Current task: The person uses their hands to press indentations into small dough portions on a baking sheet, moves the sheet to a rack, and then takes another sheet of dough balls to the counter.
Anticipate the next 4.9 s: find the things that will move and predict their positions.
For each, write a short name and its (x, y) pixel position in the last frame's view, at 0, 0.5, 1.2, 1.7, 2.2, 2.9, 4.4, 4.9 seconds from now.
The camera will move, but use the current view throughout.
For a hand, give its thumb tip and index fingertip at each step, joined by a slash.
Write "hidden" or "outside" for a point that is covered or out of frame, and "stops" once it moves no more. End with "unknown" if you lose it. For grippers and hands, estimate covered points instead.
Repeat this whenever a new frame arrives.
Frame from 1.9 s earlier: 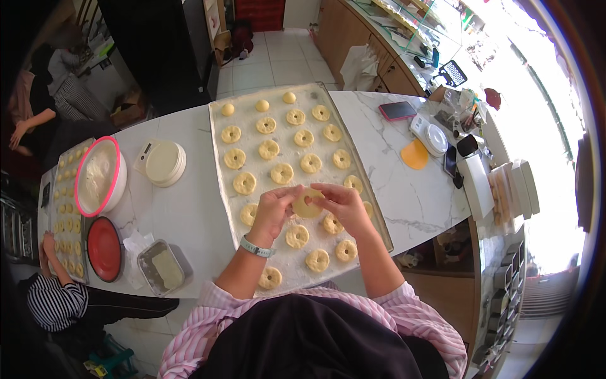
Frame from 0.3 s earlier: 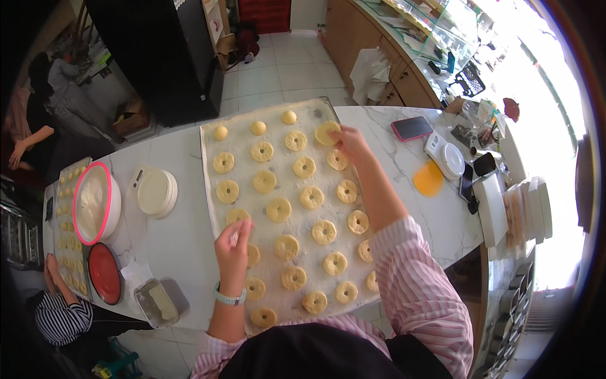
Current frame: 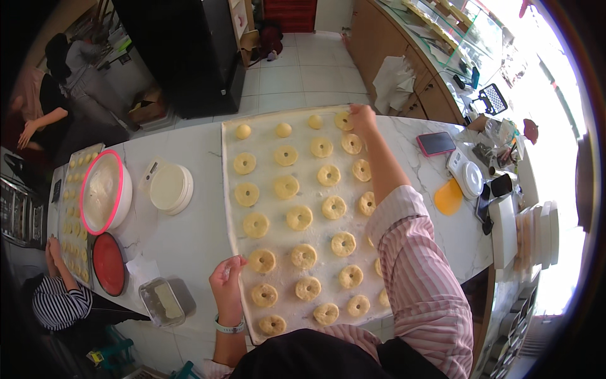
small dough piece: (314, 121) (314, 121) (314, 121) (312, 122) (310, 123) (285, 193) (274, 291) (298, 283)
left hand: (236, 260)/(240, 259) (227, 271)/(235, 265) (215, 220)/(263, 210) (217, 241)/(243, 227) (222, 243)/(240, 231) (251, 238)/(267, 234) (265, 278)/(271, 271) (284, 268)/(289, 261)
right hand: (347, 112)/(347, 104) (169, 309)/(168, 306) (267, 226)/(270, 199) (299, 135)/(305, 117) (322, 124)/(314, 119) (278, 205)/(279, 195) (286, 292)/(288, 276) (307, 278)/(305, 263)

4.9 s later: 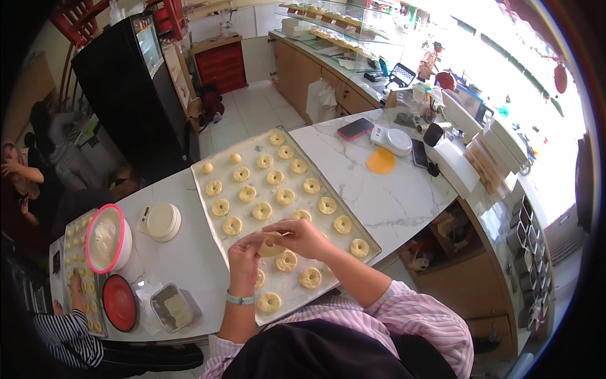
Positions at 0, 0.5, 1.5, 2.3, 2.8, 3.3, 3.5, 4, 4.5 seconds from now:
small dough piece: (270, 244) (280, 239) (290, 236) (283, 220) (269, 222) (269, 164) (266, 148) (256, 147) (256, 147)
left hand: (257, 238)/(260, 234) (270, 229)/(275, 228) (280, 226)/(286, 228) (244, 222)/(249, 211) (251, 226)/(238, 214) (211, 248)/(210, 238) (212, 261)/(211, 255) (210, 271)/(215, 263) (217, 280)/(221, 269)
right hand: (274, 236)/(270, 228) (284, 229)/(279, 222) (292, 226)/(285, 220) (285, 217)/(279, 213) (271, 221)/(266, 214) (269, 163)/(267, 158) (263, 148)/(264, 145) (184, 202)/(177, 203) (186, 324)/(183, 321)

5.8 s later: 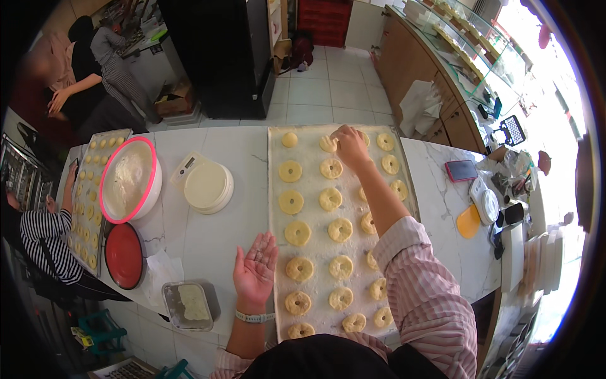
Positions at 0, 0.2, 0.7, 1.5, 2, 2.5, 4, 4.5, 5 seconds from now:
small dough piece: (329, 143) (330, 144) (319, 167) (345, 271) (353, 284) (348, 289) (361, 298) (356, 286) (344, 279)
left hand: (237, 248)/(261, 236) (236, 250)/(259, 237) (265, 246)/(285, 239) (333, 268)/(330, 251) (341, 279)/(340, 262) (340, 276)/(344, 267) (354, 272)/(356, 273) (345, 258)/(350, 261) (321, 265)/(332, 236)
right hand: (337, 144)/(331, 138) (337, 145)/(331, 145) (313, 173)/(318, 166) (342, 276)/(344, 260) (359, 277)/(357, 261) (359, 280)/(357, 264) (365, 283)/(361, 268) (356, 277)/(347, 264) (345, 266)/(337, 256)

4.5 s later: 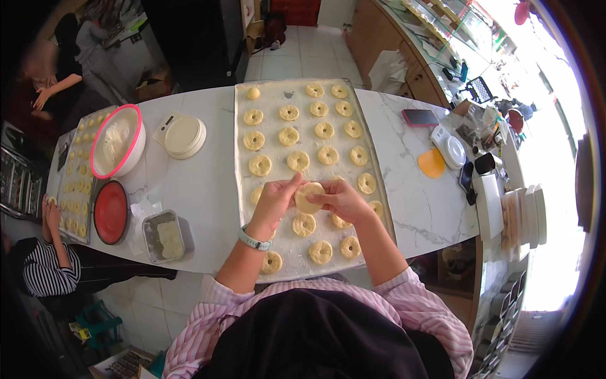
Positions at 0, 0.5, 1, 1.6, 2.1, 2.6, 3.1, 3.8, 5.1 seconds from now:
small dough piece: (309, 197) (295, 188) (298, 98) (284, 94) stops
small dough piece: (253, 93) (253, 93) (253, 93) (253, 93) (250, 95) (254, 95) (255, 100) (272, 187) (300, 203)
left hand: (297, 175)/(306, 183) (273, 175)/(286, 158) (218, 199)/(237, 188) (195, 212)/(213, 204) (189, 213)/(208, 207) (193, 214)/(210, 208) (203, 207)/(218, 204) (270, 187)/(278, 185) (292, 191)/(297, 189)
right hand: (311, 194)/(304, 187) (300, 185)/(294, 181) (295, 98)/(296, 95) (255, 97)/(255, 81) (255, 106)/(251, 91) (269, 96)/(259, 94) (252, 109)/(257, 102) (279, 202)/(280, 186) (313, 195)/(310, 183)

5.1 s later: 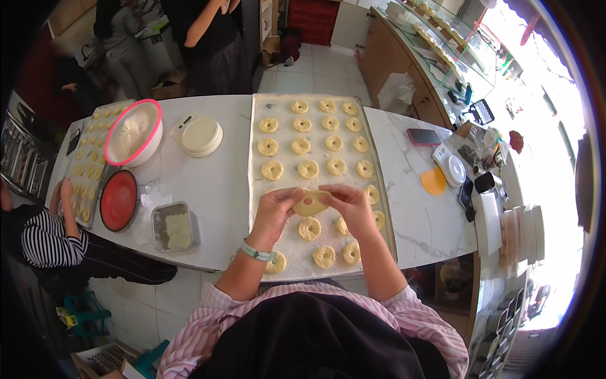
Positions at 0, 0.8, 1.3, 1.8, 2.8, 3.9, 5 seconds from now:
metal baking sheet of dough rings: (318, 180) (318, 180) (318, 180) (318, 180) (318, 180) (309, 176) (284, 309)
small dough piece: (311, 202) (323, 208) (323, 203) (322, 206) (273, 110) (156, 280) (156, 280)
left hand: (303, 192)/(307, 192) (317, 196)/(321, 197) (319, 194)/(323, 196) (317, 192)/(320, 195) (225, 231)/(231, 231) (321, 262)/(329, 267) outside/(236, 375)
right hand: (323, 198)/(320, 188) (334, 200)/(331, 194) (337, 201)/(335, 192) (332, 202)/(330, 192) (275, 108)/(276, 103) (436, 253)/(434, 248) (368, 237)/(368, 238)

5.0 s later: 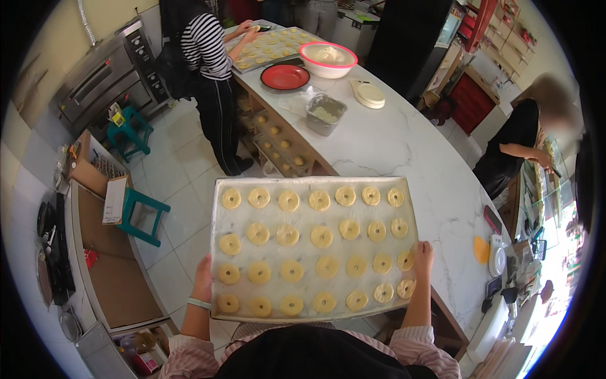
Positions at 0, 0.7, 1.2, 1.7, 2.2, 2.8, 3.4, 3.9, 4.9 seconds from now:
metal baking sheet of dough rings: (314, 248) (202, 257) (223, 226) (232, 209) (221, 204) (219, 204) (206, 179) (212, 167) (244, 147)
left hand: (209, 256)/(221, 253) (127, 270)/(136, 269) (168, 253)/(174, 252) (177, 236)/(184, 238) (170, 239)/(177, 241) (166, 234)/(173, 238) (155, 206)/(162, 210) (162, 187)/(167, 193) (232, 155)/(231, 159)
right hand: (421, 243)/(419, 247) (298, 239)/(299, 240) (283, 196)/(284, 195) (288, 176)/(292, 176) (275, 173)/(278, 172) (273, 173)/(278, 172) (254, 144)/(258, 143) (255, 133)/(258, 134) (245, 167)/(247, 166)

